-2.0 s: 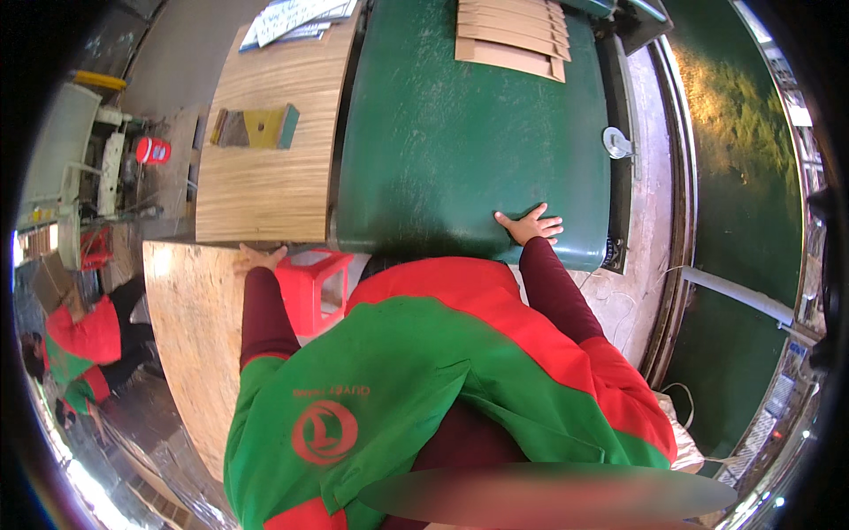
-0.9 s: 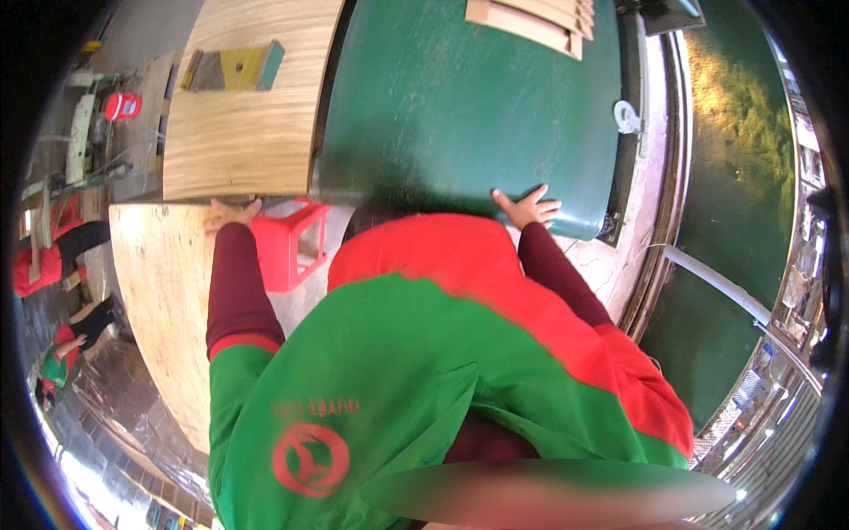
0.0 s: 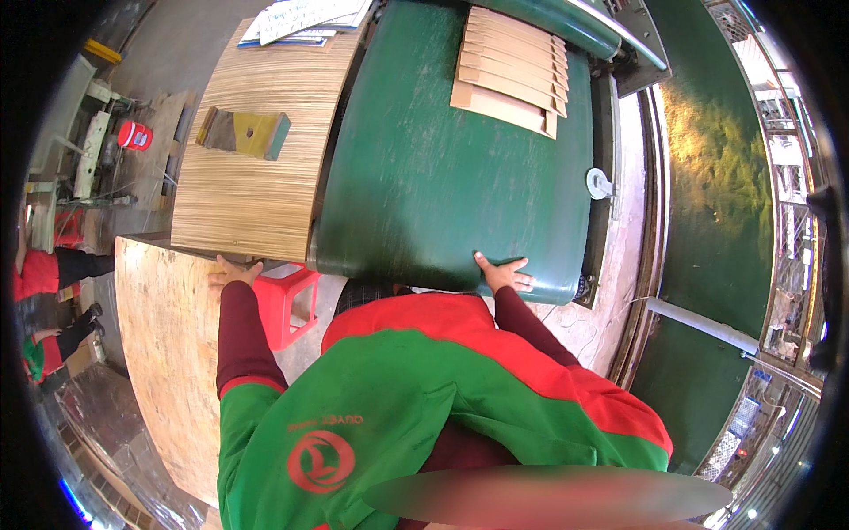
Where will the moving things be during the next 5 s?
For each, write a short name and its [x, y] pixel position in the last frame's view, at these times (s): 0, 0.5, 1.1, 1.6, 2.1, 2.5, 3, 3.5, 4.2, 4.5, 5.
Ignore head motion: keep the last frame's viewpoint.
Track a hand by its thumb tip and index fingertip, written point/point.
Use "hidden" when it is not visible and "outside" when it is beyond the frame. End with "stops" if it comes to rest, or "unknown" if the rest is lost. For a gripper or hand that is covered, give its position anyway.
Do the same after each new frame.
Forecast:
stack of brown cardboard box blanks: [512, 72] [512, 72] [506, 69] [504, 78] [501, 85] [499, 91] [500, 95] [479, 125] [402, 272] [418, 254] [485, 152]
right hand: [475, 255]/[530, 261] [467, 146]/[495, 122] [482, 80]/[505, 74] [491, 63]/[499, 64] [494, 43]/[506, 46] [501, 45]/[511, 34] [498, 37]/[514, 33] [480, 72]/[504, 65] [426, 184]/[462, 171] [448, 164]/[480, 147] [492, 125]/[519, 108]

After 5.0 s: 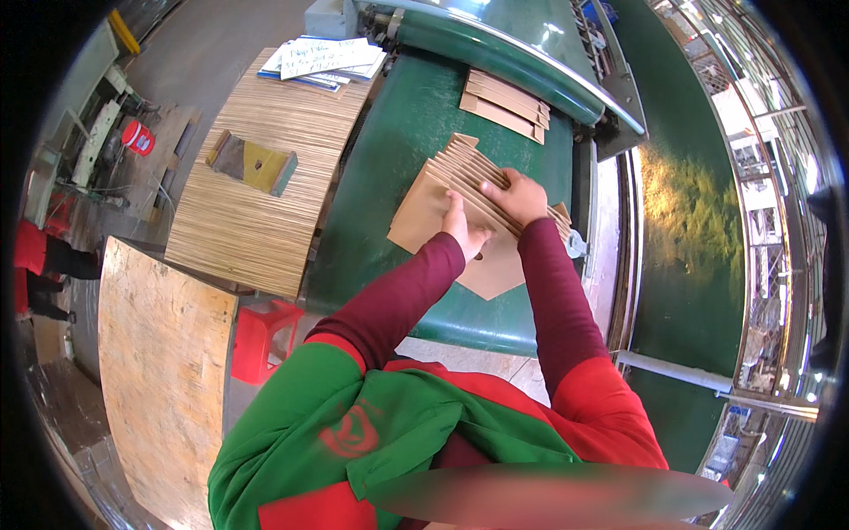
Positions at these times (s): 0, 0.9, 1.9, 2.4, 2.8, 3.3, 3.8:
stack of brown cardboard box blanks: [475, 212] [456, 265] [120, 357] [101, 383] [118, 354] [115, 353] [101, 381]
left hand: [450, 193]/[476, 203] [220, 355]/[230, 338] [193, 431]/[185, 440] [174, 438]/[174, 440] [139, 400]/[144, 382] [144, 395]/[151, 371] [116, 417]/[119, 389]
right hand: [482, 188]/[507, 173] [486, 243]/[496, 233] [157, 376]/[139, 377] [131, 378]/[118, 356] [162, 274]/[173, 274] [163, 280]/[177, 282] [131, 271]/[147, 265]

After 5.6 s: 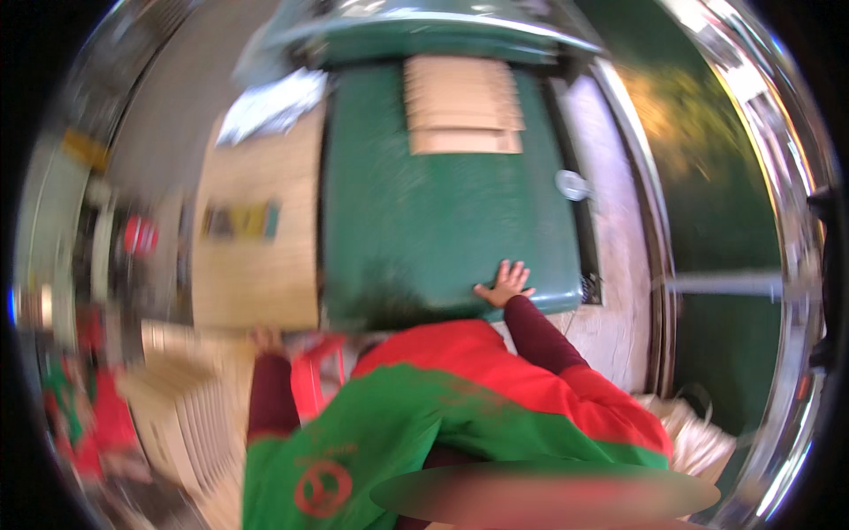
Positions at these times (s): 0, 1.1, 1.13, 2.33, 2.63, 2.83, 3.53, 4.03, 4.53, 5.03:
stack of brown cardboard box blanks: [463, 105] [463, 105] [463, 105] [455, 108] [457, 115] [456, 118] [458, 129] [468, 146] [453, 174] [418, 283]
left hand: [302, 347]/[274, 322] [308, 347]/[272, 315] [308, 347]/[272, 315] [307, 362]/[267, 331] [306, 368]/[267, 335] unknown
right hand: [476, 289]/[508, 261] [480, 303]/[513, 272] [480, 303]/[513, 272] [453, 137]/[472, 121] [457, 128]/[466, 118] [453, 120]/[462, 119] [449, 88]/[454, 72] [450, 82]/[465, 75] [438, 111]/[458, 96] [422, 202]/[452, 181]

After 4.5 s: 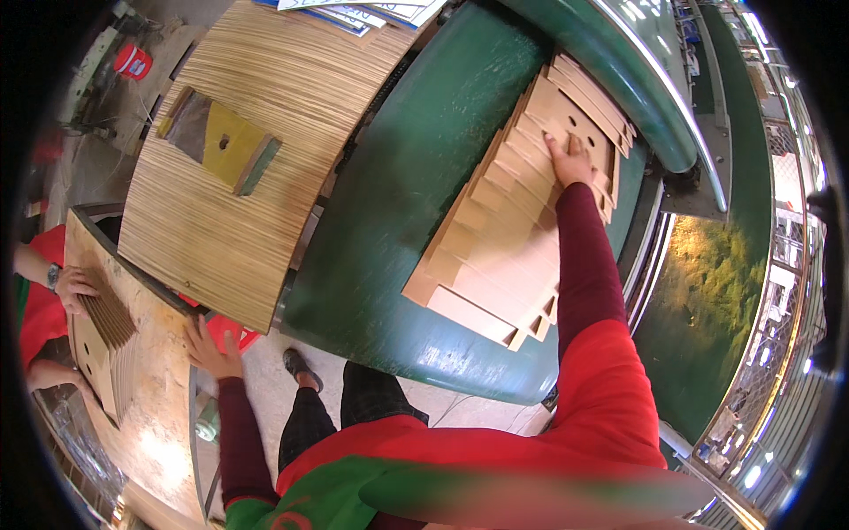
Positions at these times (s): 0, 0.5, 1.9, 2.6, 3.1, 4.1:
stack of brown cardboard box blanks: [511, 219] [387, 365] [442, 383] [48, 396] hidden hidden
left hand: [233, 329]/[200, 312] [356, 392]/[363, 380] [369, 330]/[385, 310] [163, 416]/[154, 411] [171, 419]/[162, 421] [173, 421]/[164, 424]
right hand: [547, 138]/[574, 134] [465, 245]/[509, 236] [503, 316]/[540, 281] [125, 506]/[98, 403] [59, 407]/[56, 371] [89, 366]/[98, 336]

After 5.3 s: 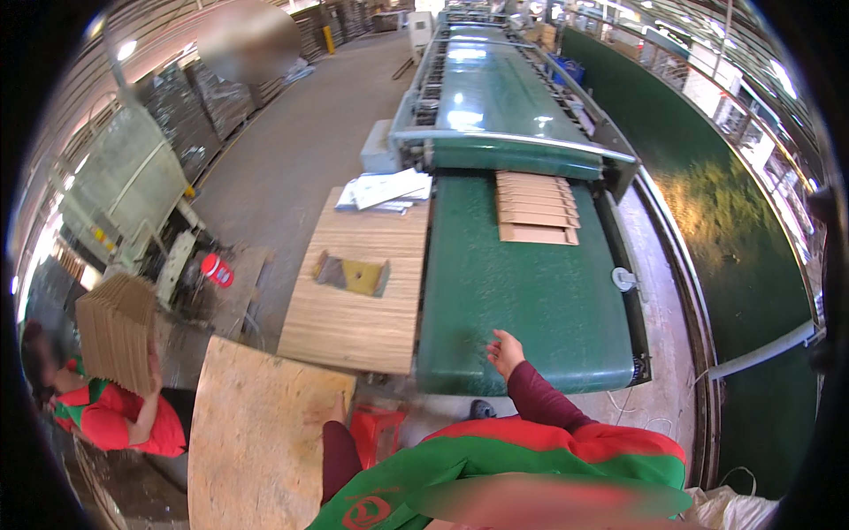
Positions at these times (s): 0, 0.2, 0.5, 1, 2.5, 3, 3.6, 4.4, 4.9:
stack of brown cardboard box blanks: [537, 208] [537, 208] [537, 208] [537, 208] [537, 217] [536, 221] [534, 229] [539, 246] [541, 249]
left hand: [345, 399]/[310, 403] [345, 400]/[301, 402] [335, 397]/[297, 404] [338, 402]/[295, 402] [329, 425]/[287, 420] [325, 437]/[284, 430] [321, 450]/[279, 439] [322, 453]/[276, 450] [321, 457]/[276, 450]
right hand: [496, 331]/[497, 333] [554, 341]/[576, 340] [544, 358]/[579, 346] [538, 373]/[575, 359] [522, 264]/[533, 246] [528, 232]/[539, 233] [521, 203]/[530, 197] [526, 191]/[537, 189] [523, 187]/[533, 183]

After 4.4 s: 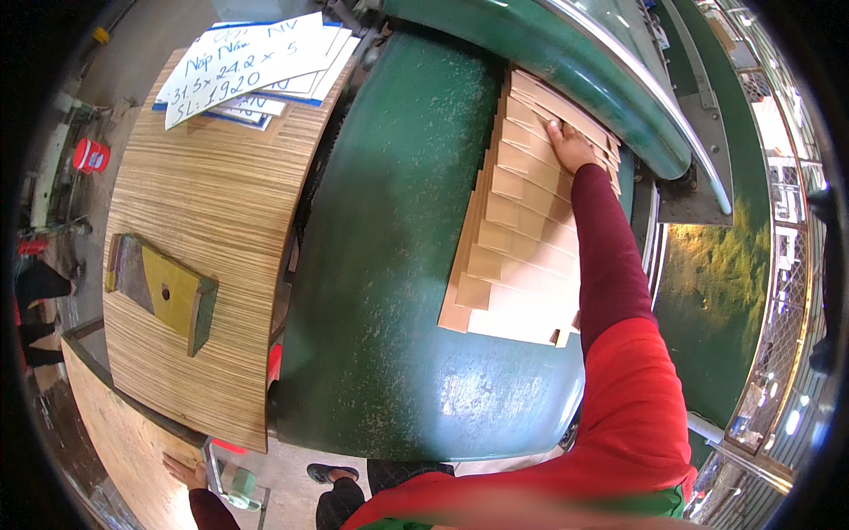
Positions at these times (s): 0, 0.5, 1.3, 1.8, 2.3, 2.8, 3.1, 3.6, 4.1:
stack of brown cardboard box blanks: [524, 219] [523, 222] [444, 387] [450, 422] [505, 316] [483, 359] [435, 474] [99, 495] [124, 475]
single cardboard box blank with two holes: hidden hidden [525, 198] [540, 196] [543, 150] stops
left hand: [198, 457]/[158, 452] [198, 462]/[158, 454] [385, 483]/[376, 459] [428, 489]/[434, 463] [514, 280]/[508, 278] [491, 371]/[472, 325] [327, 451]/[328, 425] [223, 486]/[227, 474] [220, 511]/[216, 503]
right hand: [549, 122]/[565, 121] [548, 113]/[564, 109] [464, 287]/[507, 266] [510, 267]/[523, 248] [554, 242]/[559, 229] [512, 372]/[534, 310] [478, 457]/[499, 418] [130, 503]/[107, 510] [176, 498]/[155, 503]

